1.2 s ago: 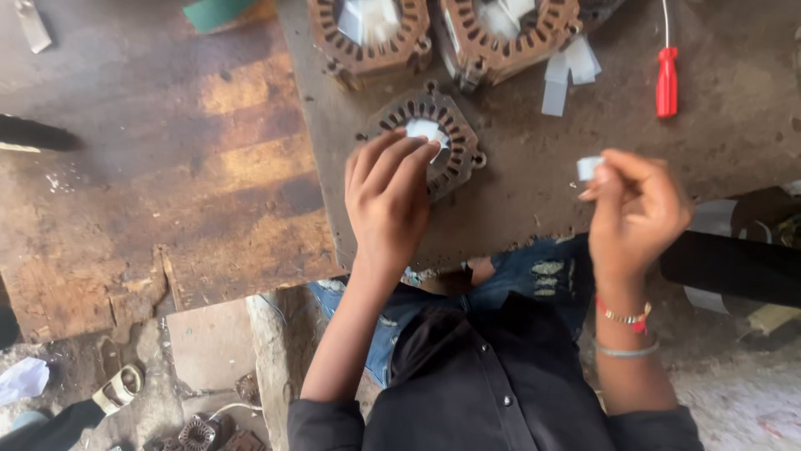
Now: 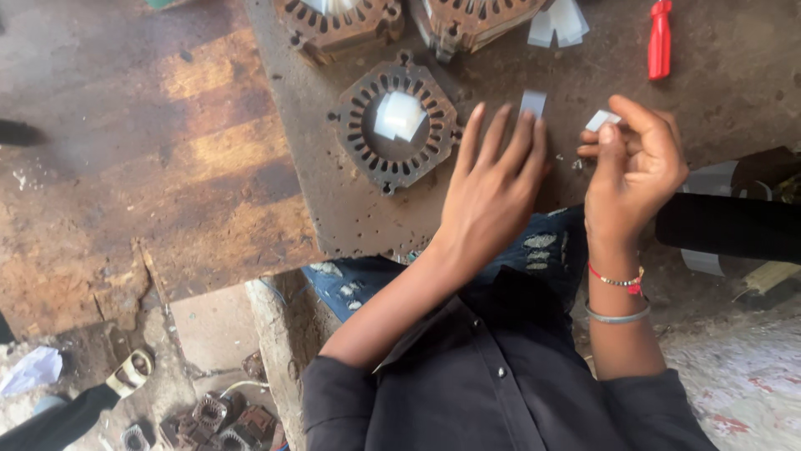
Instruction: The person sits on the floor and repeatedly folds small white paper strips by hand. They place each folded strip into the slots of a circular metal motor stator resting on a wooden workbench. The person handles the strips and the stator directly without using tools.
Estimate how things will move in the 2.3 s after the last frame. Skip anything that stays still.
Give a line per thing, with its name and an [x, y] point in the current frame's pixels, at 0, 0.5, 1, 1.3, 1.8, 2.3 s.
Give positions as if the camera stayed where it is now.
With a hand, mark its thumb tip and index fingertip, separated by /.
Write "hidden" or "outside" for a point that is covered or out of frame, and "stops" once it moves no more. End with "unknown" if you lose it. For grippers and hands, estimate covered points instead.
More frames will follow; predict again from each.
small folded white paper strip: [602, 120] [515, 221] hidden hidden hidden hidden
translucent white paper strip: [532, 106] [502, 214] [507, 231] [514, 234] [520, 228] [506, 232]
left hand: [537, 170]/[538, 118] [475, 227]/[486, 208] [497, 247]/[497, 225] [497, 246]/[498, 231] [487, 244]/[495, 226] [487, 243]/[489, 225]
right hand: [609, 123]/[614, 104] [532, 215]/[533, 213] [520, 227]/[521, 216] [525, 232]/[523, 223] [520, 236]/[519, 217] [519, 236]/[520, 229]

